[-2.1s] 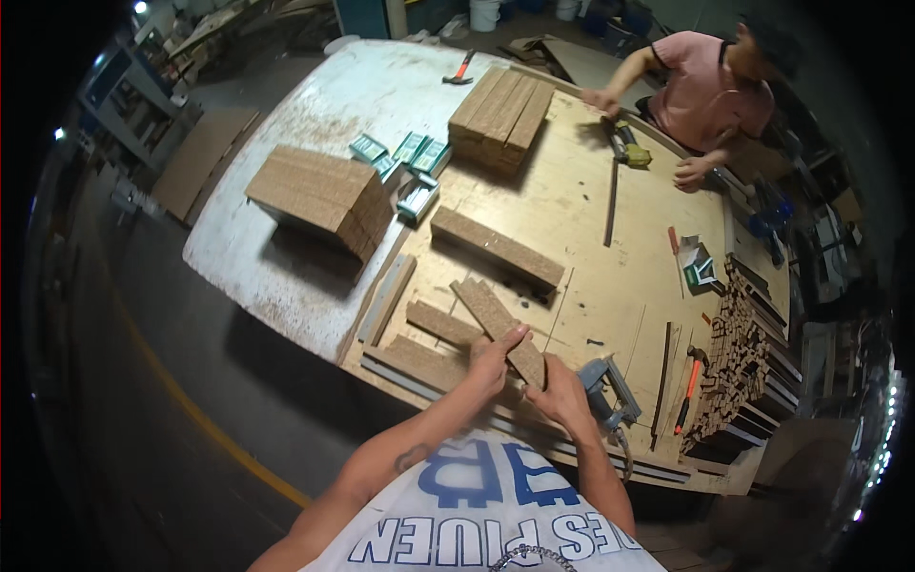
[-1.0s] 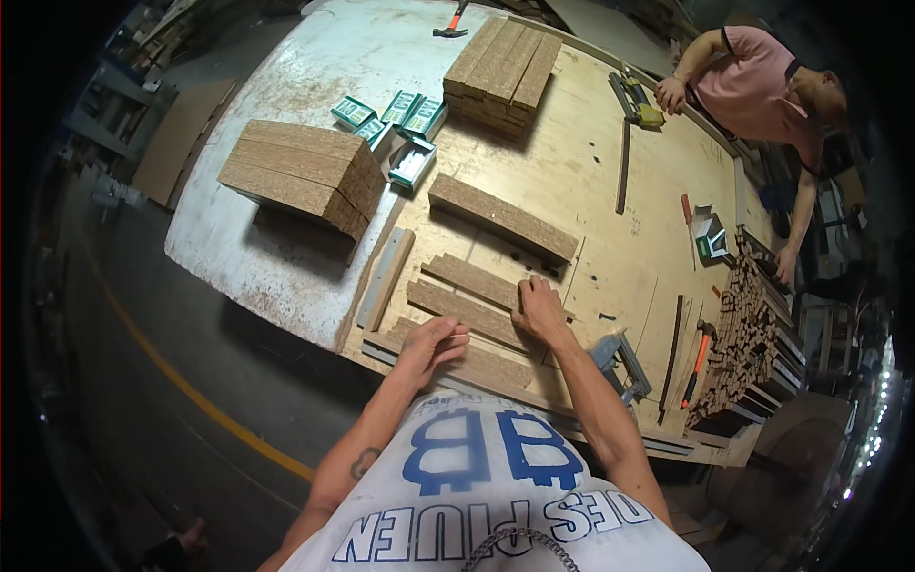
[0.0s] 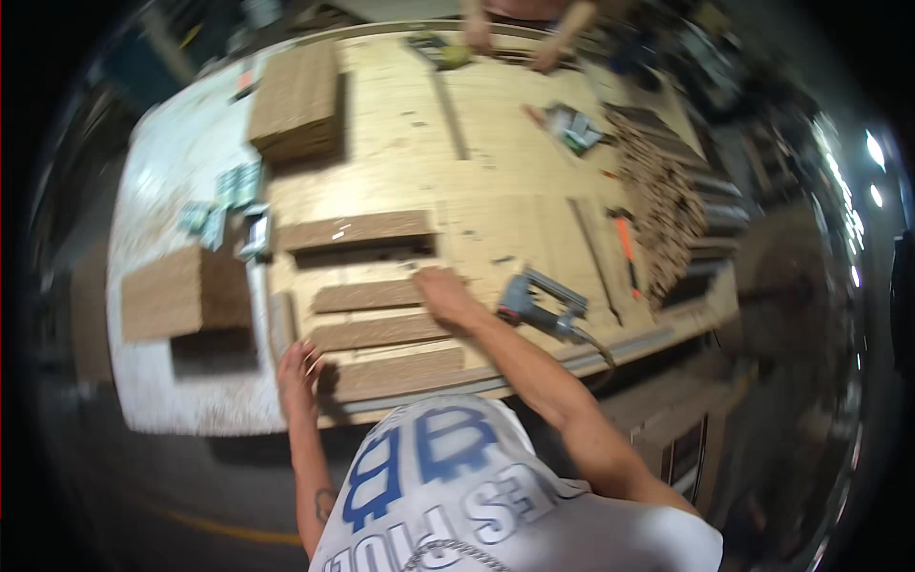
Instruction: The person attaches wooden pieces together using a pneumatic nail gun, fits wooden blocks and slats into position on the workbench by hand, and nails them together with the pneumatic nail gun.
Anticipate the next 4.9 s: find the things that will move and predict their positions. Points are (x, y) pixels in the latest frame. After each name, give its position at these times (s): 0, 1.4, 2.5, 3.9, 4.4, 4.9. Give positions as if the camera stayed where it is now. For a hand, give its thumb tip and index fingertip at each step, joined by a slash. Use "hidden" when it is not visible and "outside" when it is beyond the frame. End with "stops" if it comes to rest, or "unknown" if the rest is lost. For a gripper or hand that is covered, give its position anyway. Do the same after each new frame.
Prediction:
bundle of particleboard strips: hidden (540, 261) (545, 300) (554, 292) stops
left hand: (297, 345)/(303, 341) (538, 231)/(539, 228) (532, 262)/(537, 265) (555, 265)/(558, 268) (556, 260)/(559, 263) (549, 267)/(554, 267)
right hand: (431, 291)/(423, 283) (563, 314)/(562, 289) (630, 297)/(629, 278) (638, 217)/(640, 224) (655, 239)/(653, 247) (666, 311)/(661, 317)

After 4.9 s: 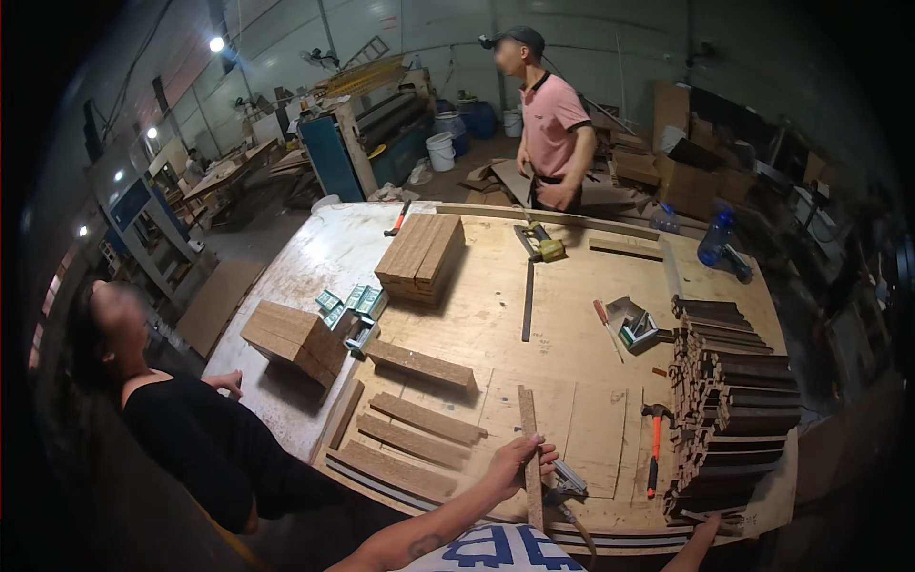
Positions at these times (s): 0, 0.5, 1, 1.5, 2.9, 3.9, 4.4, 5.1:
bundle of particleboard strips: (532, 458) (517, 461) (483, 449) (492, 452) (479, 439) (442, 431) (443, 407) (430, 403)
left hand: (535, 438)/(543, 442) (520, 443)/(529, 444) (480, 423)/(489, 422) (473, 442)/(478, 444) (484, 435)/(482, 428) (450, 432)/(448, 430) (444, 433)/(453, 436) (392, 442)/(400, 441)
right hand: (707, 517)/(703, 524) (724, 496)/(712, 502) (701, 478)/(702, 477) (488, 478)/(497, 471) (486, 464)/(496, 458) (461, 480)/(474, 447) (468, 425)/(471, 412) (452, 409)/(451, 404)

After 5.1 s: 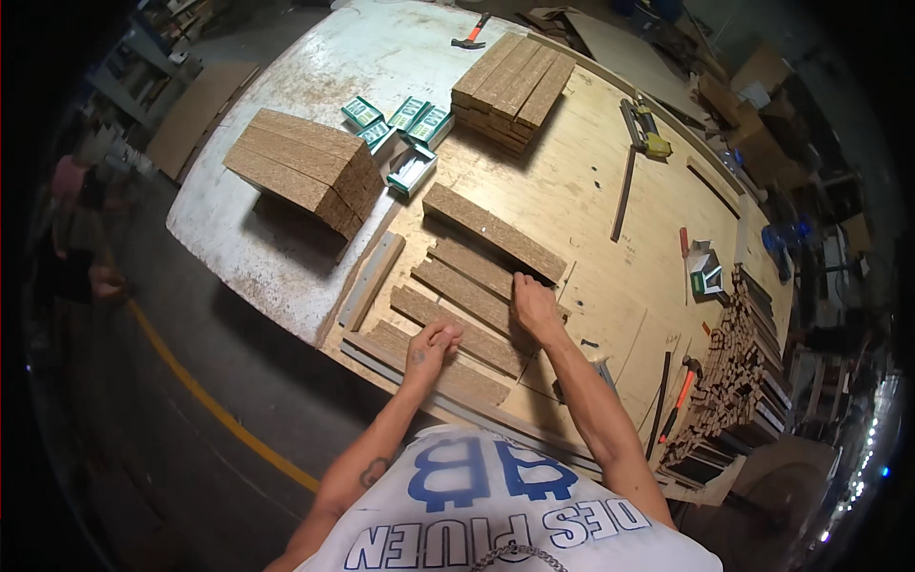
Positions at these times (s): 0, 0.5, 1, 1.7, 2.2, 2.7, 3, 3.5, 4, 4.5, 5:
bundle of particleboard strips: (476, 300) (476, 300) (476, 300) (476, 300) (463, 323) (460, 332) (451, 317) (453, 316) (454, 316) (455, 315) hidden
bundle of particleboard strips: (457, 332) (457, 332) (457, 332) (454, 330) (453, 347) (451, 351) hidden hidden hidden (442, 334) hidden
bundle of particleboard strips: (495, 277) (494, 276) (492, 274) (485, 279) (470, 303) (474, 315) (468, 305) (469, 304) (470, 303) (471, 302) hidden
thin wooden slat: (659, 403) (659, 403) (659, 403) (659, 403) (659, 403) (659, 403) (659, 403) (659, 403) (659, 403) (659, 403) (643, 393)
left hand: (450, 329)/(456, 324) (415, 340)/(418, 334) (432, 351)/(432, 338) (461, 333)/(465, 317) (479, 324)/(481, 306) (475, 322)/(482, 298) (461, 316)/(468, 287) (464, 332)/(469, 297) (458, 333)/(463, 300) (450, 329)/(457, 299) (452, 325)/(448, 292)
right hand: (521, 293)/(521, 285) (514, 302)/(523, 274) (514, 300)/(520, 273) (507, 304)/(511, 277) (493, 318)/(495, 298) (525, 336)/(549, 327) (500, 320)/(527, 313) (489, 361)/(512, 361) (474, 366)/(487, 365) (564, 397)/(563, 393) (632, 431)/(643, 422)

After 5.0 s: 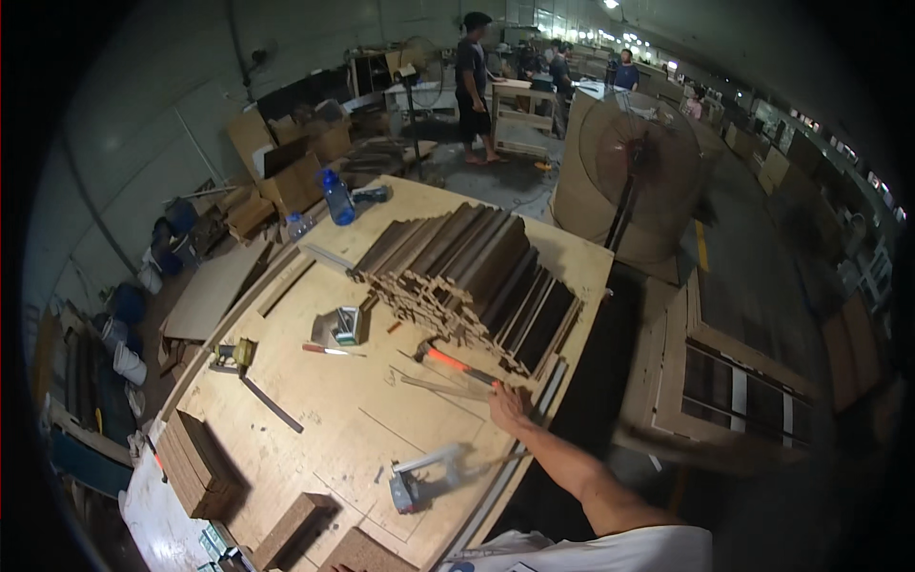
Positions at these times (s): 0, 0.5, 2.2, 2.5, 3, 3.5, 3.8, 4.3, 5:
thin wooden slat: (457, 392) (385, 479) (378, 522) (378, 519) (381, 524) (381, 524) (385, 519) (376, 522) (375, 521)
left hand: (362, 571)/(339, 565) (359, 558)/(335, 551) (343, 551)/(333, 542) (381, 542)/(370, 528) (393, 537)/(398, 532) (393, 542)/(398, 532) (408, 541)/(405, 530) (396, 545)/(395, 529) (397, 549)/(394, 530)
right hand: (496, 404)/(491, 388) (417, 506)/(421, 502) (413, 545)/(406, 535) (418, 546)/(417, 539) (426, 548)/(424, 545) (426, 545)/(428, 544) (421, 552)/(433, 546) (403, 560)/(403, 537) (404, 559)/(402, 537)

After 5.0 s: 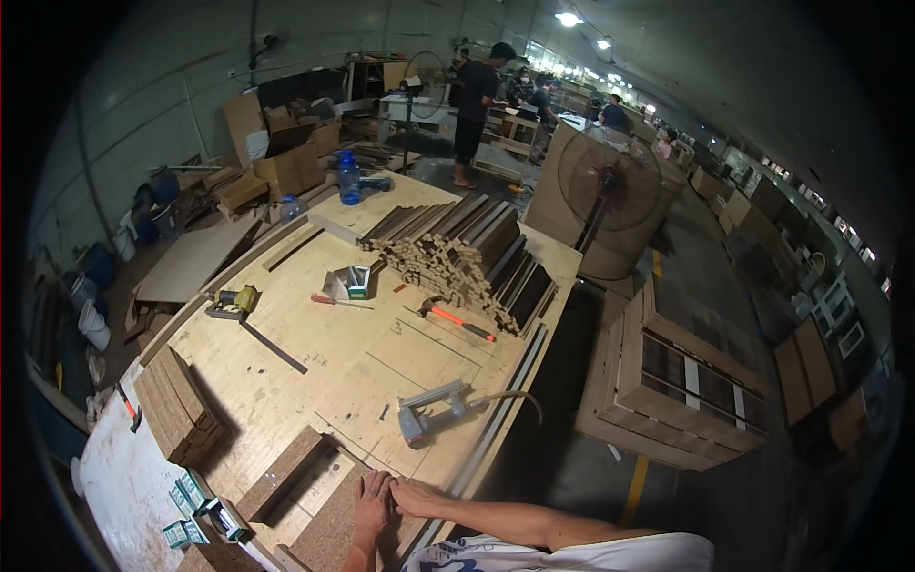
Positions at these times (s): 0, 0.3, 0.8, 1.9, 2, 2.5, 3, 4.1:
left hand: (394, 498)/(391, 478) (394, 500)/(388, 478) (360, 511)/(331, 500) (352, 498)/(329, 496) (356, 493)/(333, 490) (333, 509)/(324, 508) (329, 518)/(318, 515) (326, 527)/(316, 522)

